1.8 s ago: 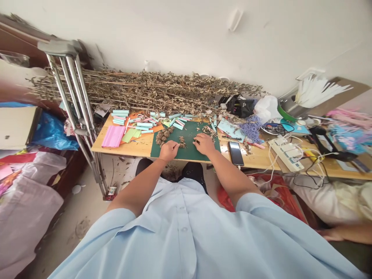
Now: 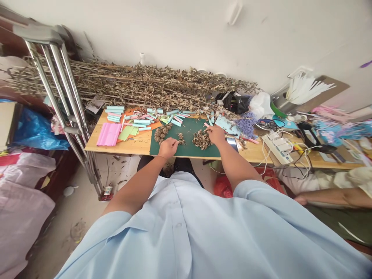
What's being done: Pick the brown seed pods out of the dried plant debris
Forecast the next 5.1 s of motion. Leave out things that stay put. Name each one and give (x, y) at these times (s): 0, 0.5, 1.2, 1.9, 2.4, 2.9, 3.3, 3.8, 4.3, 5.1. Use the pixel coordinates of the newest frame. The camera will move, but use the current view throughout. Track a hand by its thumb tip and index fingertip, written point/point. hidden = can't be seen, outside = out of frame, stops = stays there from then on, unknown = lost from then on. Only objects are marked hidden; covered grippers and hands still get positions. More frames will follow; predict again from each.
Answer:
dried sprig with seed pods: hidden hidden (205, 136) (195, 143) (188, 146) stops
left hand: (178, 142)/(178, 146) (177, 141)/(177, 144) (191, 147)/(191, 146) (195, 146)/(195, 143) (187, 148)/(188, 150) (185, 147)/(185, 150) (185, 147)/(185, 150) (186, 147)/(185, 152) (188, 145)/(190, 148) (186, 145)/(188, 148)
right hand: (209, 131)/(206, 129) (210, 134)/(209, 132) (207, 138)/(206, 133) (198, 143)/(196, 141) (189, 147)/(188, 147) (193, 142)/(192, 143) (191, 139)/(188, 138) (195, 140)/(191, 138) (190, 144)/(189, 146) (191, 141)/(191, 140)

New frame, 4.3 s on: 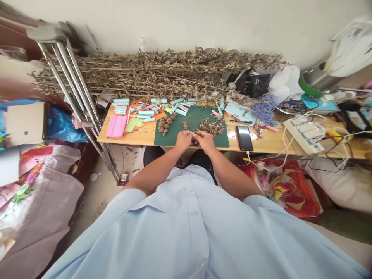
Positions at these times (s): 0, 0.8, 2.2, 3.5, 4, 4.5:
right hand: (193, 133)/(193, 135) (196, 130)/(196, 130) (194, 131)/(193, 134) (193, 132)/(192, 136) (195, 131)/(194, 136) (201, 128)/(201, 133)

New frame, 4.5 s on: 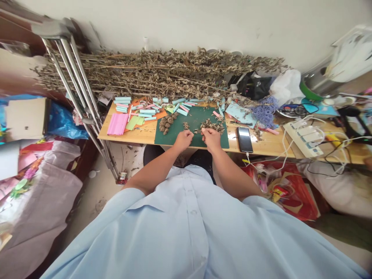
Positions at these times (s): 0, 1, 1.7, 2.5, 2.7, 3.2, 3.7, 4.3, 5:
dried sprig with seed pods: hidden hidden hidden hidden hidden hidden (215, 125) (222, 120) (195, 133)
left hand: (193, 135)/(193, 138) (193, 137)/(193, 140) (193, 136)/(193, 139) (192, 128)/(197, 127) (191, 124)/(194, 123) (180, 134)/(182, 133) (188, 137)/(190, 137) (188, 138)/(190, 138) (195, 135)/(193, 137)
right hand: (202, 128)/(201, 133) (195, 133)/(195, 136) (201, 134)/(200, 138) (202, 136)/(201, 140) (202, 137)/(201, 140) (192, 154)/(191, 153) (212, 128)/(214, 124) (225, 115)/(221, 117) (197, 132)/(196, 131)

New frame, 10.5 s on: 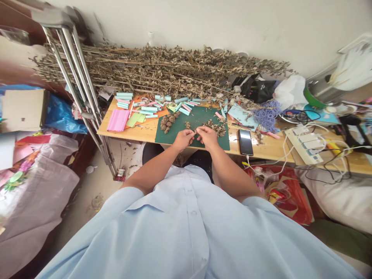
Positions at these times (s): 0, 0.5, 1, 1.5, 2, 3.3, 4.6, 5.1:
dried sprig with seed pods: (195, 133) (194, 133) (194, 134) (193, 134) (197, 133) (202, 136) hidden hidden
left hand: (196, 133)/(194, 137) (196, 133)/(195, 134) (196, 135)/(193, 135) (195, 134)/(192, 136) (194, 133)/(191, 134) (200, 140)/(200, 142) (195, 142)/(193, 145) (195, 142)/(193, 144)
right hand: (197, 128)/(197, 128) (195, 131)/(197, 127) (195, 133)/(196, 129) (194, 132)/(196, 128) (200, 130)/(202, 127) (206, 136)/(207, 131) (211, 125)/(213, 128) (209, 128)/(211, 127)

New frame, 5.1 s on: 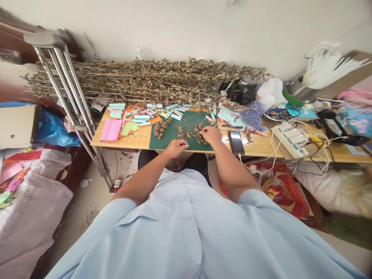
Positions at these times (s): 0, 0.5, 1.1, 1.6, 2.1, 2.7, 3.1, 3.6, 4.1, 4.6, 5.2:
dried sprig with seed pods: (202, 131) (197, 134) (189, 138) stops
left hand: (188, 146)/(187, 148) (189, 144)/(188, 146) (189, 140)/(189, 142) stops

